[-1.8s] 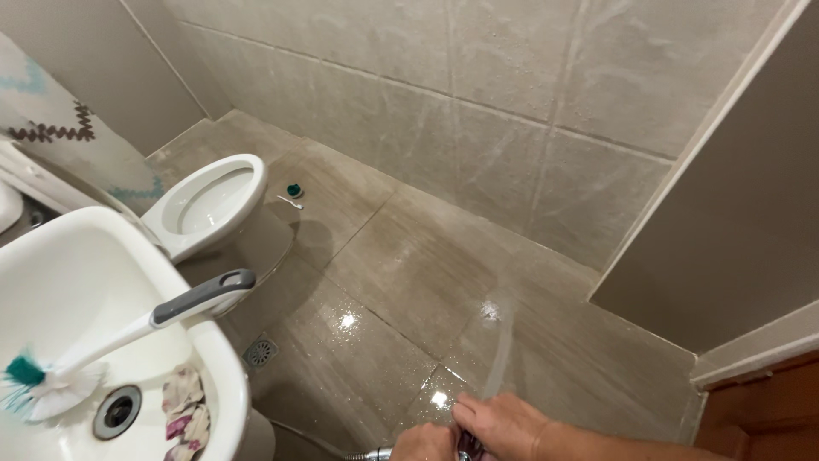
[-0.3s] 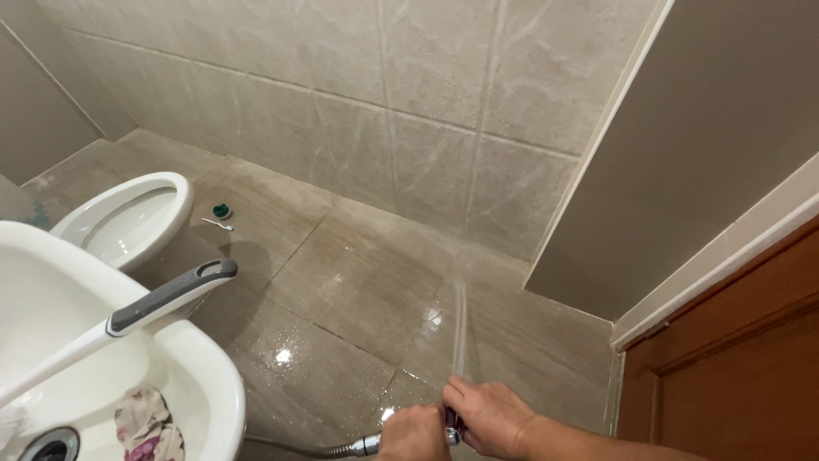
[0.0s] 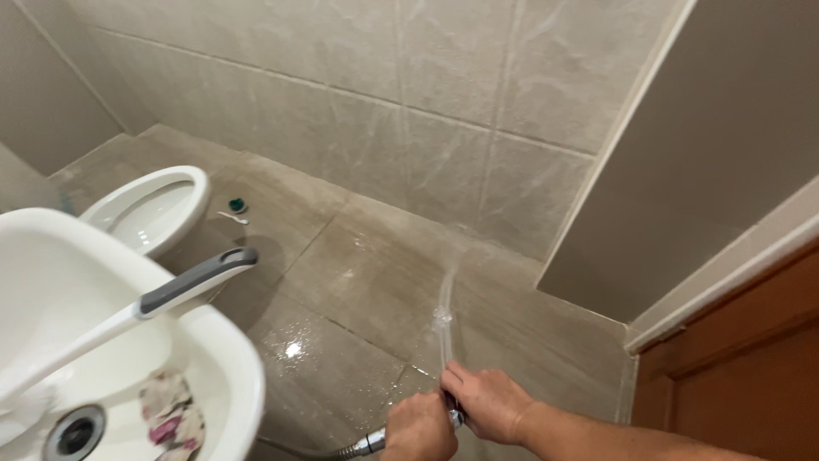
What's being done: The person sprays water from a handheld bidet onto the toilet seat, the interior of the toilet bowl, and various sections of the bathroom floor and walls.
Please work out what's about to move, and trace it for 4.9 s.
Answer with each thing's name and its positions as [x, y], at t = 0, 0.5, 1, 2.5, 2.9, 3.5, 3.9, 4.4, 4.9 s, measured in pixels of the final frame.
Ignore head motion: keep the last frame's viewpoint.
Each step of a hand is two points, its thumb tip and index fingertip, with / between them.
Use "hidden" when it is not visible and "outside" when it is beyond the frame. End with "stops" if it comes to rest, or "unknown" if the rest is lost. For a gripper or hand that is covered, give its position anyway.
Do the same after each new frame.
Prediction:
chrome handheld bidet sprayer with hose: [452, 411] [459, 407] [462, 376] [427, 315] [410, 276] [412, 226] [404, 211] [409, 259] [404, 217]
left hand: [439, 427]/[435, 413] [444, 420]/[444, 408] [451, 387]/[448, 378] [419, 324]/[419, 315] [409, 286]/[401, 278] [420, 246]/[410, 240] [415, 224]/[403, 223] [423, 268]/[414, 270] [409, 230]/[399, 226]
right hand: [463, 410]/[449, 394] [470, 408]/[456, 390] [472, 375]/[458, 358] [434, 309]/[427, 291] [406, 271]/[402, 255] [414, 203]/[402, 205] [399, 189]/[392, 192] [399, 241]/[395, 245] [394, 194]/[391, 198]

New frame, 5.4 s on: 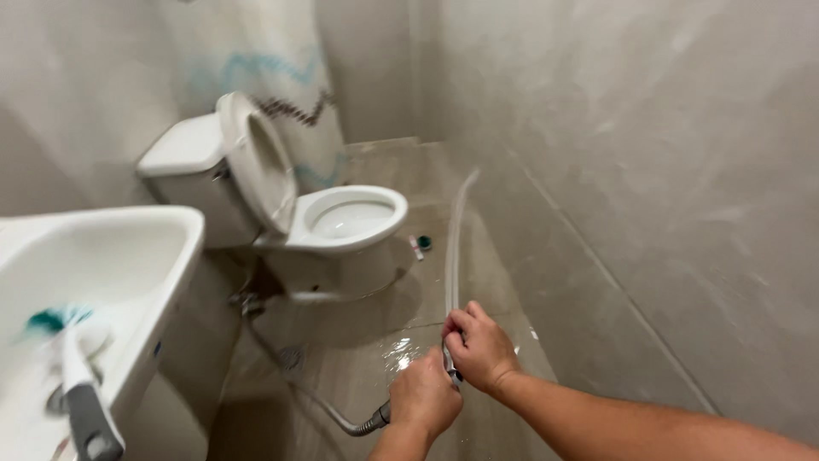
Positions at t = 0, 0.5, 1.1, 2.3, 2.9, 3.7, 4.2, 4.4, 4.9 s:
chrome handheld bidet sprayer with hose: [450, 365] [350, 447] outside outside outside [358, 280] [395, 256] [420, 245] [488, 185]
left hand: [444, 383]/[440, 373] [357, 454]/[351, 453] outside outside [295, 457]/[307, 448] [365, 292]/[359, 291] [408, 270]/[397, 271] [422, 256]/[417, 256] [481, 199]/[482, 199]
right hand: [453, 334]/[451, 335] [340, 419]/[336, 423] outside outside [301, 452]/[307, 453] [357, 257]/[363, 283] [393, 237]/[401, 266] [418, 224]/[424, 251] [488, 172]/[484, 198]

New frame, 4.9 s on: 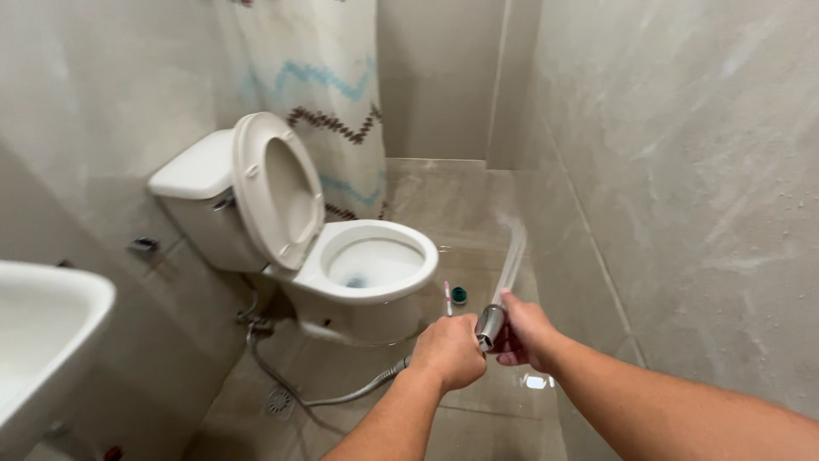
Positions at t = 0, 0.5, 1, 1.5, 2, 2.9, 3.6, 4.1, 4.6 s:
chrome handheld bidet sprayer with hose: [488, 329] [473, 241] [436, 199] [458, 126] [455, 90] [435, 83] [437, 109] [432, 111] [427, 110]
left hand: [471, 351]/[475, 346] [468, 258]/[467, 252] [424, 213]/[429, 212] [459, 141]/[453, 139] [458, 99]/[451, 100] [441, 88]/[432, 95] [443, 109]/[436, 117] [439, 112]/[431, 120] [433, 110]/[425, 119]
right hand: [504, 290]/[490, 325] [510, 249]/[495, 268] [466, 195]/[457, 204] [462, 181]/[458, 192] [456, 124]/[449, 133] [444, 81]/[434, 87] [444, 106]/[434, 115] [439, 107]/[429, 119] [433, 105]/[422, 118]

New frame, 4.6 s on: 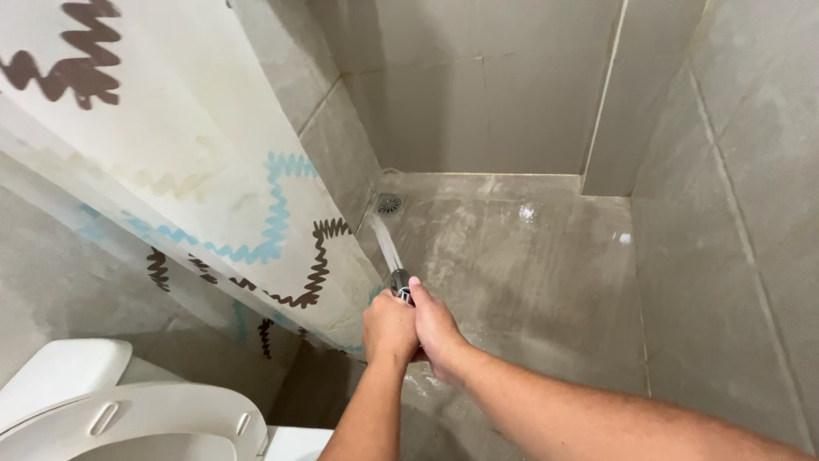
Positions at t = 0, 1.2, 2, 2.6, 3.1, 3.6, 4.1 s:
chrome handheld bidet sprayer with hose: [403, 288] [425, 371] [440, 393] [434, 408] outside outside outside
left hand: [415, 293]/[403, 304] [438, 389]/[422, 389] [449, 412]/[437, 411] [450, 428]/[434, 429] outside outside outside
right hand: [417, 280]/[395, 305] [443, 371]/[419, 391] [459, 394]/[430, 410] [457, 410]/[435, 412] outside outside outside

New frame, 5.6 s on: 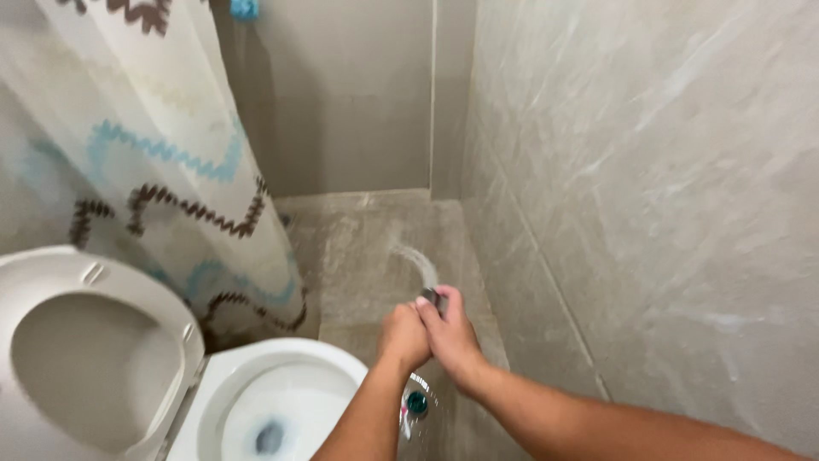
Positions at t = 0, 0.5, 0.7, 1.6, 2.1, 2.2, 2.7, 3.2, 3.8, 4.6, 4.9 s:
chrome handheld bidet sprayer with hose: [431, 302] [423, 264] [432, 249] [361, 183] [377, 216] [379, 227] [323, 262] [97, 404] outside outside outside
left hand: [434, 311]/[430, 319] [427, 272]/[424, 283] [428, 258]/[424, 266] [363, 190]/[363, 202] [378, 216]/[379, 231] [379, 227]/[380, 242] [325, 263]/[326, 282] [113, 421]/[111, 430] outside outside outside
right hand: [424, 300]/[435, 293] [414, 267]/[427, 255] [417, 249]/[436, 237] [366, 187]/[363, 174] [379, 211]/[377, 211] [378, 220]/[379, 222] [318, 258]/[317, 254] [86, 361]/[80, 373] outside/[15, 377] outside outside

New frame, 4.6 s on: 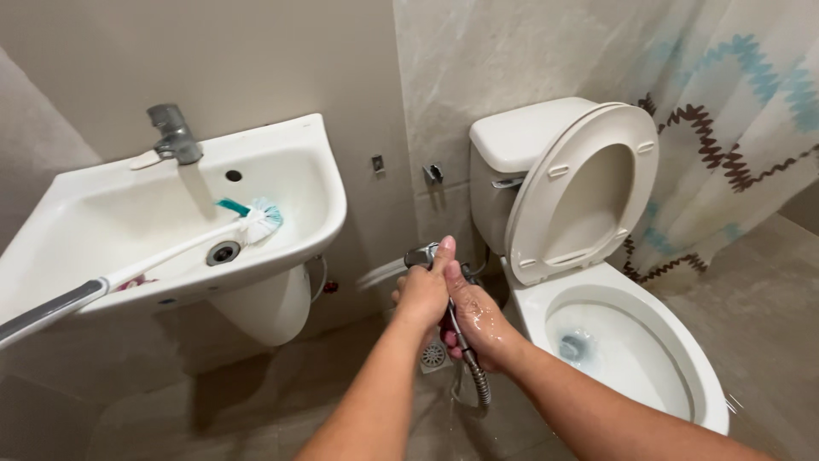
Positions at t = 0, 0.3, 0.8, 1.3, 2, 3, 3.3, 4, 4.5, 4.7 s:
chrome handheld bidet sprayer with hose: [438, 279] [459, 279] [510, 272] [502, 267] [533, 383] outside outside outside outside outside
left hand: [451, 242]/[439, 273] [390, 273]/[399, 284] [468, 219]/[480, 233] [518, 278]/[514, 283] [514, 408]/[515, 393] outside outside outside outside outside
right hand: [455, 262]/[437, 310] [465, 274]/[449, 291] [512, 265]/[497, 284] [515, 315]/[515, 301] [624, 367]/[616, 370] outside outside outside outside outside

